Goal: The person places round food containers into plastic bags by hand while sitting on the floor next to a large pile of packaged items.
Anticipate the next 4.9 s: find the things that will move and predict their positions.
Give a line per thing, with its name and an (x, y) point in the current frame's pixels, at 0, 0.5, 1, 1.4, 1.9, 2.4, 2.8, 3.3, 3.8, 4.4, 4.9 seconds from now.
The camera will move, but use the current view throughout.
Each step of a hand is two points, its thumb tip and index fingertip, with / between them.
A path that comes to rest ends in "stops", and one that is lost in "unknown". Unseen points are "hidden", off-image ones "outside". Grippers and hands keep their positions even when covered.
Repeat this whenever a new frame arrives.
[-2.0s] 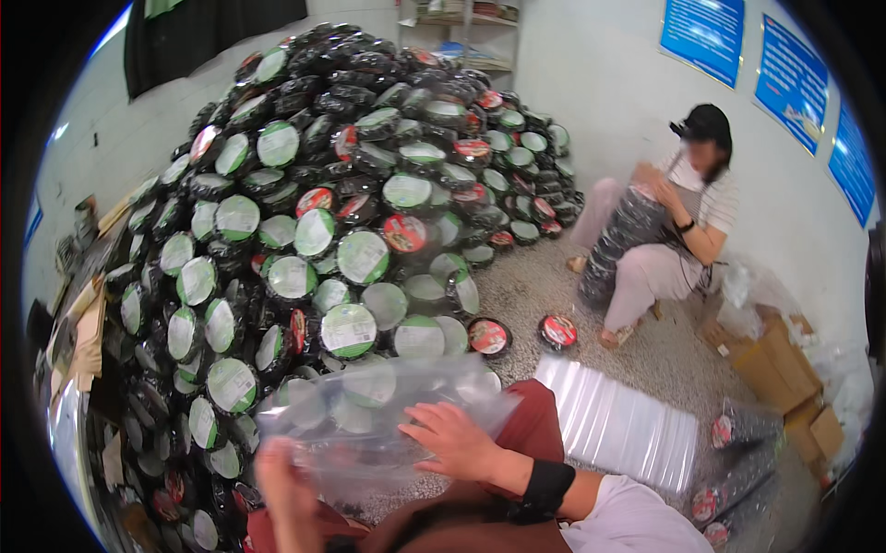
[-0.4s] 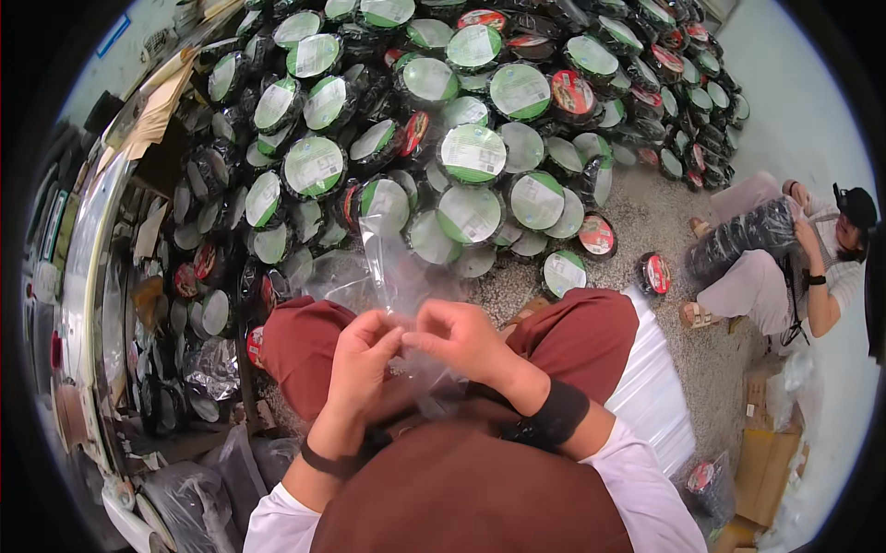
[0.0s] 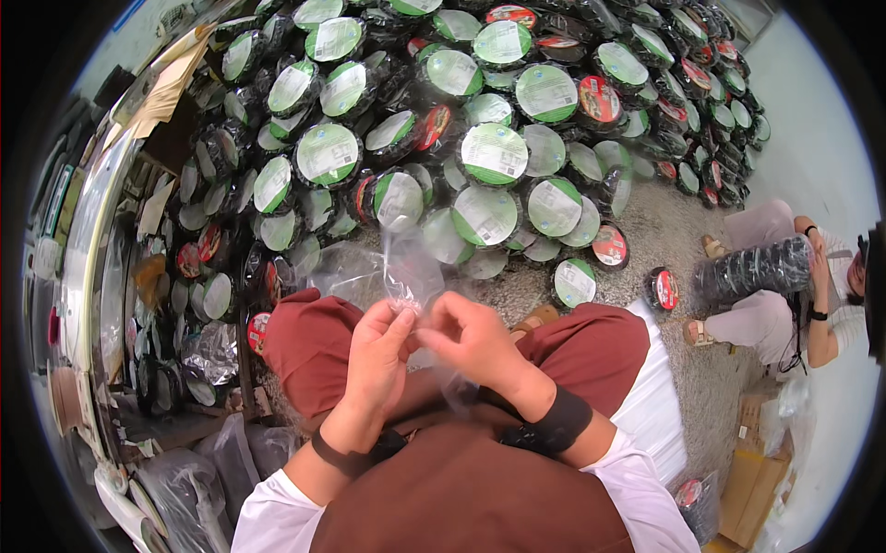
clear plastic bag: (419, 311) (440, 325) (438, 312) (463, 302) (426, 346) (445, 306) (419, 312) (467, 261) (426, 250) (418, 246) (383, 242)
round black container, green label: (493, 153) (493, 153) (493, 153) (493, 153) (493, 153) (493, 153) (493, 153) (493, 153) (499, 162) (478, 231) (495, 152)
round black container, green label: (485, 214) (485, 214) (485, 214) (485, 214) (485, 214) (485, 214) (485, 214) (485, 214) (485, 214) (491, 257) (502, 191)
left hand: (407, 311)/(414, 310) (439, 322)/(433, 332) (448, 331)/(445, 336) (430, 330)/(428, 332) (384, 347)/(381, 346) (333, 293)/(335, 310) (307, 272)/(306, 277) (428, 238)/(460, 250) (399, 224)/(422, 241) (412, 228)/(435, 245) (328, 207)/(364, 193)
right hand: (421, 337)/(440, 330) (431, 349)/(452, 345) (498, 315)/(503, 330) (514, 292)/(522, 305) (445, 318)/(430, 316) (550, 281)/(557, 279) (551, 317)/(545, 326) (521, 267)/(514, 255) (514, 164)/(513, 171) (499, 246)/(488, 227) (532, 180)/(551, 156)

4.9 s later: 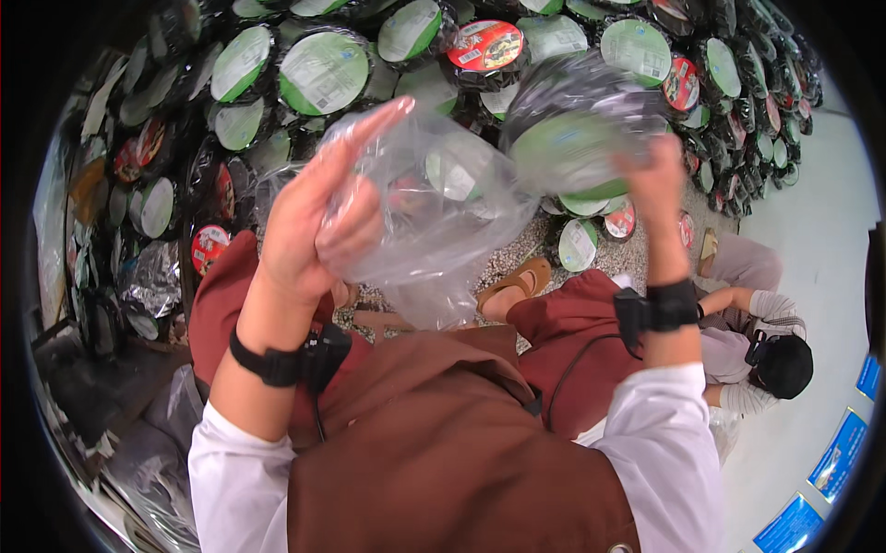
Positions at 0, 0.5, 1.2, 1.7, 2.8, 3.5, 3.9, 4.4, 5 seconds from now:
clear plastic bag: (429, 214) (430, 322) (413, 279) (381, 236) (342, 269) (336, 275) (369, 327) (313, 318) (278, 234)
round black container, green label: (581, 100) (413, 339) hidden hidden hidden hidden hidden hidden hidden
round black container, green label: (574, 152) (407, 349) hidden hidden hidden hidden hidden hidden hidden
round black container, green label: (454, 169) (454, 169) (454, 169) (467, 168) (343, 204) (411, 138) (373, 300) (292, 308) (277, 226)
round black container, green label: (409, 108) (409, 108) (409, 108) (409, 108) hidden (369, 53) hidden hidden hidden
round black container, green label: (323, 72) (323, 72) (323, 72) (323, 72) (323, 72) (323, 72) (323, 72) (323, 72) (330, 169)
round black container, green label: hidden hidden hidden hidden (313, 170) (313, 170) (313, 170) (313, 170) (314, 228)
left hand: (337, 135)/(404, 115) (369, 259)/(404, 238) (377, 234)/(415, 231) (377, 221)/(407, 235) (360, 256)/(378, 265) (257, 230)/(288, 205) (292, 288)/(322, 272) (325, 344)/(366, 344) (268, 268)/(308, 267)
right hand: (612, 152)/(641, 135) (443, 328)/(444, 321) (409, 279)/(402, 263) (474, 175)/(479, 182) (335, 188)/(331, 165) (416, 164)/(432, 143) (400, 301)/(405, 296) (386, 168)/(391, 110) (345, 165)/(361, 168)

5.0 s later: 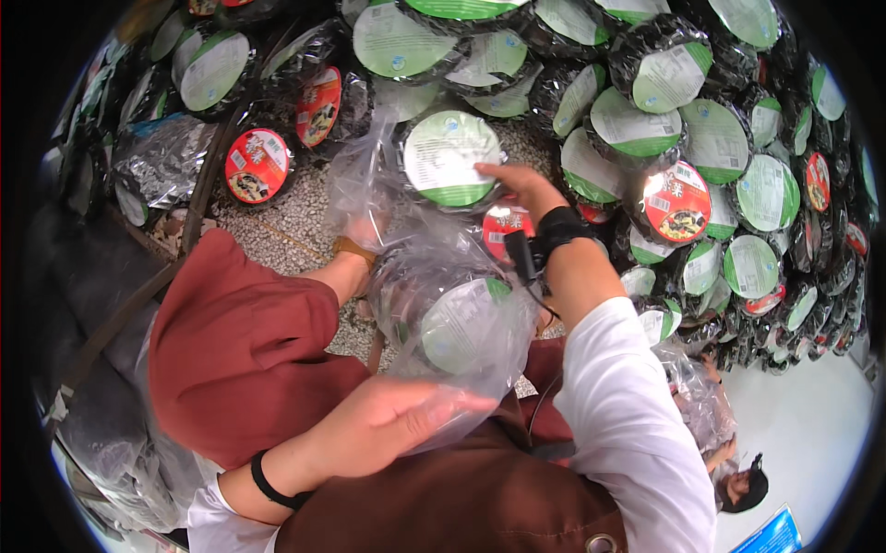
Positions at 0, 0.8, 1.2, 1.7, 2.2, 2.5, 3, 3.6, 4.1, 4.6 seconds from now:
clear plastic bag: (457, 332) (455, 443) (463, 481) (594, 536) (555, 503) (565, 444) (609, 493) outside (503, 512) (496, 430)
round black container, green label: (451, 156) (452, 461) (444, 514) (494, 459) (537, 403) (527, 342) (578, 400) hidden hidden hidden
round black container, green label: (437, 262) (413, 418) hidden hidden hidden hidden hidden hidden hidden hidden
round black container, green label: (648, 324) (648, 324) (648, 324) (648, 324) (648, 324) (639, 315) (616, 295) outside (517, 459) (456, 394)
round black container, green label: hidden hidden hidden hidden (580, 265) (580, 265) (578, 269) (585, 517) hidden hidden
round black container, red label: (676, 202) (676, 202) (676, 202) (676, 202) (676, 202) (676, 202) (676, 202) (676, 202) (676, 202) (662, 248)
left hand: (457, 411)/(487, 403) (506, 499)/(554, 459) (433, 548)/(486, 502) outside outside outside/(707, 541) unknown
right hand: (475, 169)/(481, 175) (485, 399)/(476, 342) (533, 447)/(545, 433) (497, 448)/(500, 437) (615, 339)/(597, 329) (629, 325)/(624, 312) (611, 294)/(622, 294) (563, 527)/(589, 509) (730, 372)/(725, 335) (641, 268)/(637, 252)

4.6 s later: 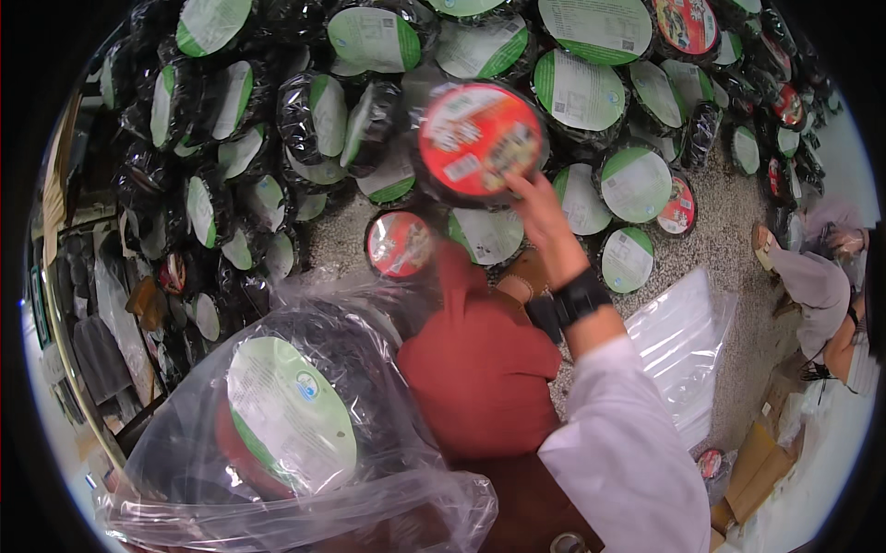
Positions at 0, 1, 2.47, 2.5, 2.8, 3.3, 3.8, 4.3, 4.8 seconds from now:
clear plastic bag: (298, 429) outside outside outside outside outside outside outside outside
round black container, green label: (291, 412) outside hidden hidden hidden hidden hidden hidden hidden
round black container, red label: (480, 141) (276, 522) outside outside (302, 550) outside outside outside outside
right hand: (506, 174)/(504, 161) outside outside unknown

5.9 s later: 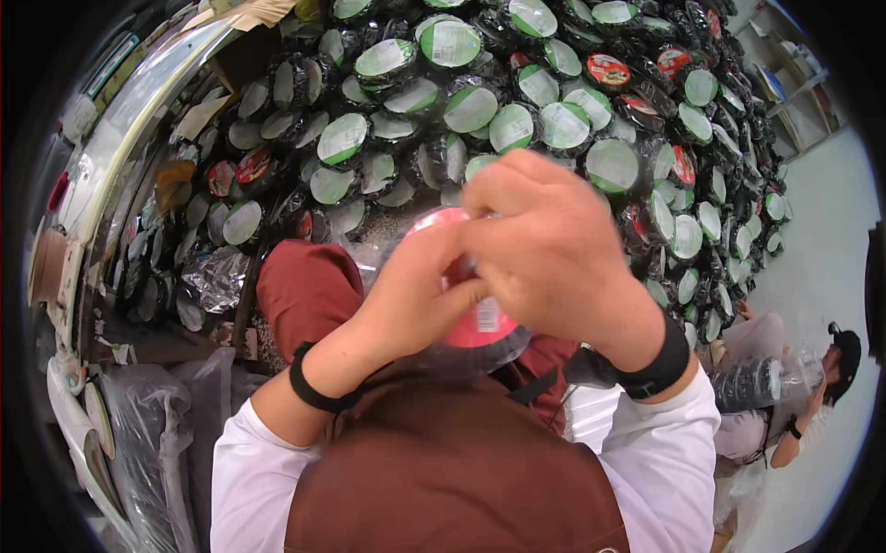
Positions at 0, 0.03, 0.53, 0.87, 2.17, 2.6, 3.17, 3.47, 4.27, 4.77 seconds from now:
clear plastic bag: hidden hidden hidden hidden hidden (379, 282) (432, 168) (418, 200) (405, 253) (419, 225)
round black container, red label: (460, 288) (457, 289) (437, 281) (445, 289) hidden hidden hidden hidden hidden hidden
left hand: (468, 257)/(473, 246) (479, 269)/(484, 254) (437, 289)/(442, 273) (417, 280)/(413, 269) (379, 258)/(372, 251) (351, 290)/(331, 291) (387, 166)/(392, 167) (312, 207)/(300, 217) (371, 147)/(401, 117) (390, 237)/(379, 179)
right hand: (503, 241)/(497, 234) (481, 249)/(474, 238) (461, 257)/(446, 240) (453, 242)/(450, 240) (566, 478)/(559, 479) (614, 458)/(611, 464) (538, 207)/(548, 160) (513, 189)/(513, 171) (447, 203)/(451, 199) (440, 181)/(447, 179)

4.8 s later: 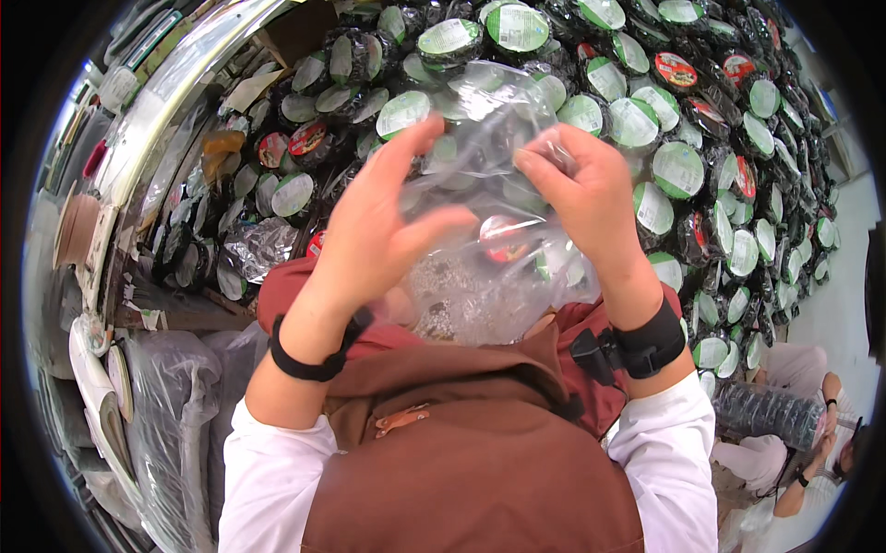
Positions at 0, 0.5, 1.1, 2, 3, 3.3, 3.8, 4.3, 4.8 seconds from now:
clear plastic bag: (491, 207) (315, 246) (204, 284) (597, 248) (580, 266) (565, 261) (552, 263) (545, 261) (560, 271)
right hand: (516, 160)/(523, 160) (584, 250)/(592, 235) (395, 225)/(386, 221) (584, 286)/(583, 300) (561, 292)/(567, 301) (563, 273)/(556, 285) (558, 278)/(555, 283) (599, 278)/(597, 286) (567, 287)/(569, 296)

